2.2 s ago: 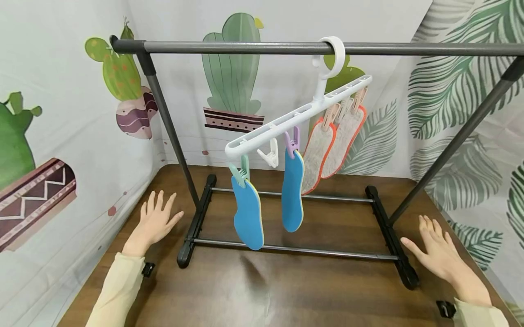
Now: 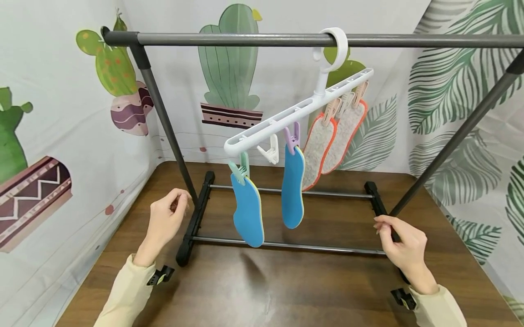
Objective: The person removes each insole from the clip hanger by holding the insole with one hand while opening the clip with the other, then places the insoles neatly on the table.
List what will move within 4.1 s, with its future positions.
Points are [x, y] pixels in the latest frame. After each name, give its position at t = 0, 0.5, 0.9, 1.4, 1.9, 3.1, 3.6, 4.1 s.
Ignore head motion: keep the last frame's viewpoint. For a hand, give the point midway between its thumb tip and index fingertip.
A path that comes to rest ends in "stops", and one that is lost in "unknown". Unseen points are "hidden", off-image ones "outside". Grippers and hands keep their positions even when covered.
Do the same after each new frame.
left hand: [187, 196] [200, 201] [201, 202] [210, 202] [210, 201] [228, 167] [242, 168] [255, 176]
right hand: [386, 221] [374, 221] [366, 222] [358, 228] [351, 232] [332, 241] [321, 248] [316, 247]

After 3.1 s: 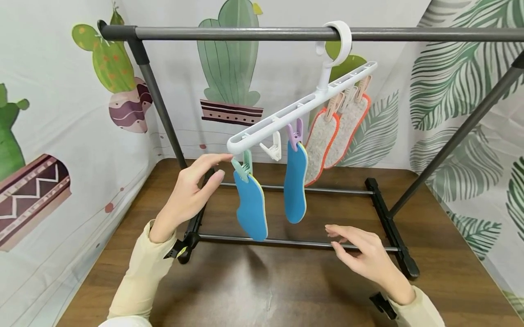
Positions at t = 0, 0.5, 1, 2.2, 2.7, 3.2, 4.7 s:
blue and beige insole: [251, 206] [251, 206] [251, 206] [251, 206] [251, 206] [275, 216] [280, 214]
white clip hanger: [309, 101] [309, 101] [309, 101] [314, 100] [318, 99] stops
mint green clip: [243, 166] [243, 166] [248, 169] [260, 175] [268, 179] [272, 181] [275, 182]
left hand: [229, 165] [243, 166] [256, 173] [266, 180] [275, 183] [279, 183] [282, 176]
right hand: [333, 238] [323, 245] [318, 244] [297, 235] [290, 235] [289, 232] [292, 229]

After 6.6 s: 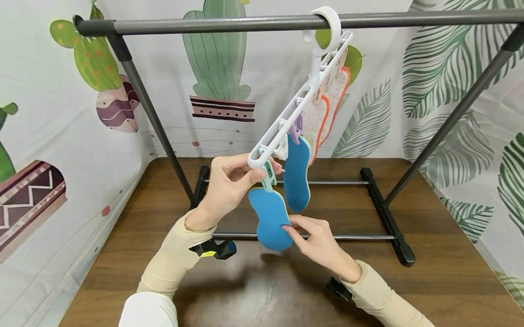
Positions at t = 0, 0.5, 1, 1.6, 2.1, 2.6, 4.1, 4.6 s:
blue and beige insole: [272, 219] [271, 221] [270, 222] [269, 225] [269, 226] [265, 229] [257, 237] [253, 244]
right hand: [285, 228] [284, 228] [283, 229] [282, 230] [281, 231] [279, 233] [271, 239] [266, 247]

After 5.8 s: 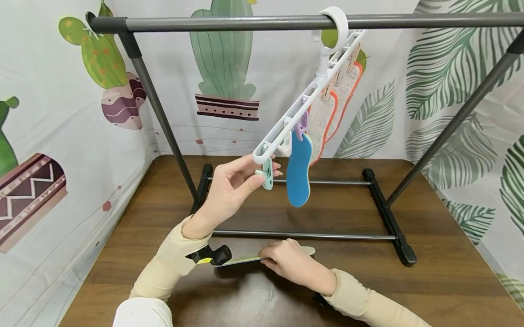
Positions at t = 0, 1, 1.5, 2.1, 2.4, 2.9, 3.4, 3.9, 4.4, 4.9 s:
blue and beige insole: [262, 257] [260, 256] [256, 256] [252, 256] stops
mint green clip: [267, 174] [267, 175] [266, 175] [267, 175] [267, 175] [264, 174] [260, 173] [260, 173] [258, 174] [256, 174]
left hand: [271, 166] [272, 168] [272, 167] [272, 168] [272, 167] [268, 165] [264, 164] [264, 165] [261, 163] [260, 161]
right hand: [264, 263] [264, 270] [259, 273] [257, 275] [258, 275] [252, 258] [266, 224] [273, 217] [288, 203] [303, 187]

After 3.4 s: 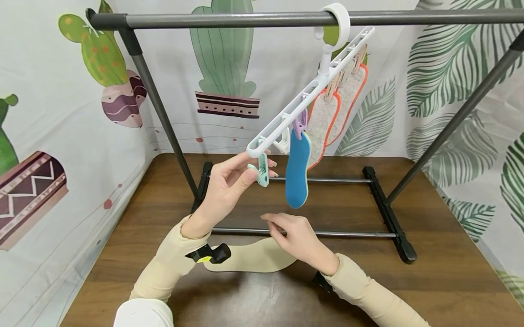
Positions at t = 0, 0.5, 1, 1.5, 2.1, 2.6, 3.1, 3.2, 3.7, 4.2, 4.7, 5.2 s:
white clip hanger: [318, 84] [319, 84] [318, 84] [319, 84] [318, 83] [315, 85] [313, 88] [313, 88] [311, 90] [310, 91] stops
left hand: [265, 161] [265, 162] [262, 161] [261, 159] [259, 157] [261, 160] [269, 169] [270, 171] [268, 158] [268, 142] [278, 136] [285, 127]
right hand: [267, 222] [274, 215] [289, 201] [304, 185] [308, 172] [306, 176] [306, 176] [306, 175] [305, 176] [304, 176] [300, 177] [297, 178]

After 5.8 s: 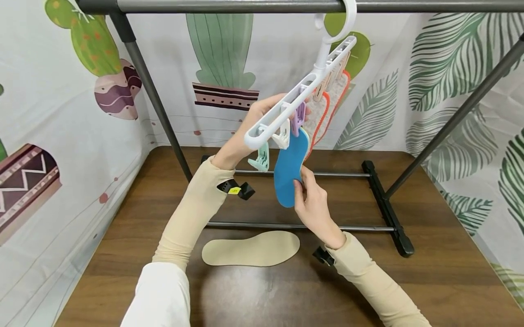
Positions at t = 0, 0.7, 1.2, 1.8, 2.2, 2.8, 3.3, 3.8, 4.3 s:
blue and beige insole: [290, 168] [290, 167] [291, 168] [291, 171] [290, 173] [293, 173] [292, 179] [296, 184] [299, 188]
white clip hanger: [310, 84] [305, 86] [302, 86] [300, 86] [300, 85] stops
purple clip: [298, 119] [296, 120] [293, 121] [292, 121] [290, 120] [290, 121] [288, 120] stops
left hand: [298, 112] [296, 114] [300, 108] [297, 109] [299, 108] [296, 106] [288, 117] [286, 118] unknown
right hand: [297, 174] [298, 173] [300, 173] [301, 174] [303, 175] [307, 177] [307, 180] [311, 183] [314, 186]

